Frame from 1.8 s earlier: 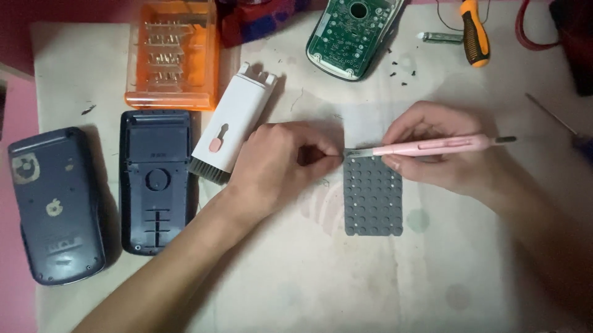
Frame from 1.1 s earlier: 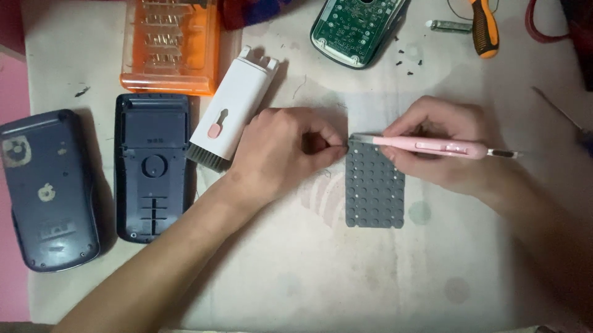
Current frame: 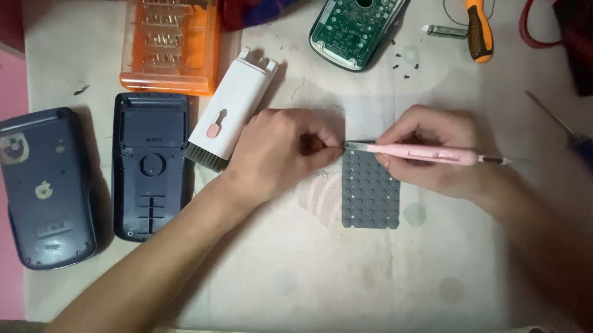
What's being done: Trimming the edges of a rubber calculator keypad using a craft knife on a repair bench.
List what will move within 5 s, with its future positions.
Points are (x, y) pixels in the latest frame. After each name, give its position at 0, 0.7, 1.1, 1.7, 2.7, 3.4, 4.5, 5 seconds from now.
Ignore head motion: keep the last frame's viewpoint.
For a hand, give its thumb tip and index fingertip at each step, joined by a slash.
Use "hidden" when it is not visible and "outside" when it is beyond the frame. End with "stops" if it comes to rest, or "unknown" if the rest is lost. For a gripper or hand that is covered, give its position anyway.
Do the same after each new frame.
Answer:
pink pen-shaped tool: (424, 153) (429, 149) (439, 145) (443, 143) (438, 147) (442, 144) (440, 151) (430, 153)
left hand: (335, 150)/(329, 157) (336, 150)/(333, 156) (340, 152)/(335, 155) (340, 158)/(336, 151) (335, 164)/(338, 153) (333, 171)/(338, 152) (340, 174)/(336, 153) (342, 173)/(337, 153)
right hand: (377, 161)/(379, 148) (380, 157)/(384, 140) (390, 159)/(395, 145) (389, 161)/(394, 140) (386, 161)/(391, 145) (388, 157)/(393, 141) (390, 170)/(393, 152) (381, 167)/(382, 151)

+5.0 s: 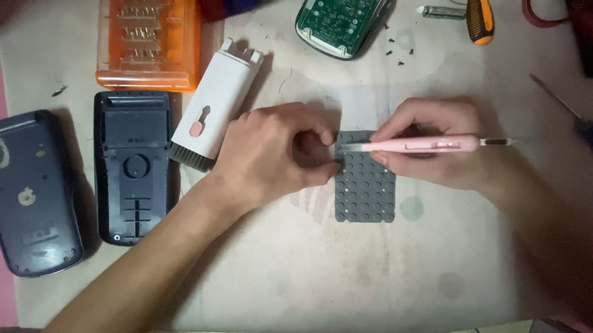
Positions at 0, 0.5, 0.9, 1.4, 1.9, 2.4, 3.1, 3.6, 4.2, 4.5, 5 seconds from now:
pink pen-shaped tool: (424, 144) (460, 133) (453, 138) (446, 146) (459, 140) (460, 149) (457, 156) (464, 152) (475, 139) (471, 136) (484, 131)
right hand: (373, 161)/(374, 144) (405, 142)/(410, 130) (397, 149)/(403, 131) (390, 160)/(397, 138) (400, 144)/(411, 128) (401, 157)/(412, 143) (403, 162)/(408, 165) (404, 159)/(417, 140) (412, 143)/(424, 134) (413, 141)/(420, 134) (420, 134)/(433, 125)

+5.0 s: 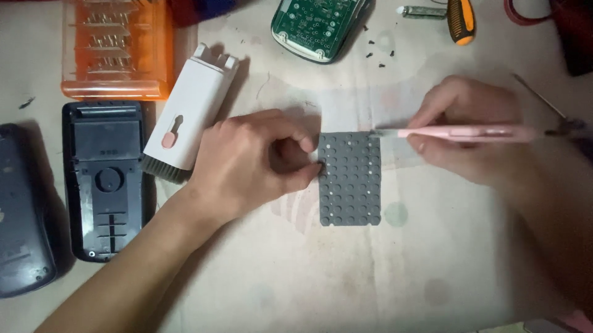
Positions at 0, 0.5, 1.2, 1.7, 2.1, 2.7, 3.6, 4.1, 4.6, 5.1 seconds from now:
pink pen-shaped tool: (466, 133) (455, 137) (469, 131) (459, 138) (457, 141) (471, 132) (462, 145) (467, 139) (469, 140) (465, 143)
right hand: (402, 137)/(415, 128) (394, 144)/(405, 134) (407, 137)/(419, 134) (406, 152)/(412, 144) (400, 156)/(404, 148) (412, 146)/(421, 141) (410, 162)/(412, 156) (412, 154)/(415, 150) (413, 155)/(418, 150) (411, 159)/(413, 155)

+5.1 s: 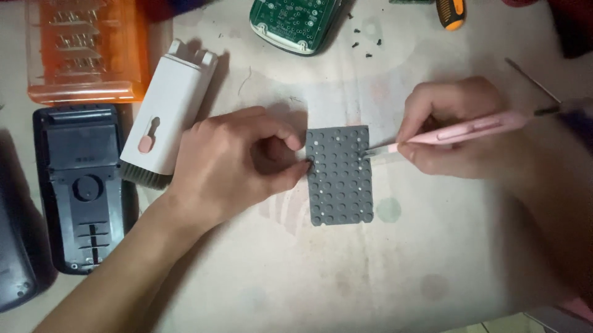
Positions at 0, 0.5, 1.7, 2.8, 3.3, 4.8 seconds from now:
pink pen-shaped tool: (458, 132) (448, 139) (452, 140) (394, 146) (411, 153) (439, 132)
gray rubber calculator keypad: (339, 176) (339, 175) (339, 175) (331, 179) (330, 193) (337, 180)
left hand: (303, 166)/(294, 152) (302, 165)/(294, 150) (301, 166)/(291, 152) (308, 173)/(304, 157) (320, 156)/(314, 136) (314, 148)/(313, 125)
right hand: (403, 151)/(405, 147) (394, 159)/(395, 147) (393, 157)/(398, 151) (358, 158)/(360, 154) (368, 168)/(367, 160) (383, 149)/(381, 139)

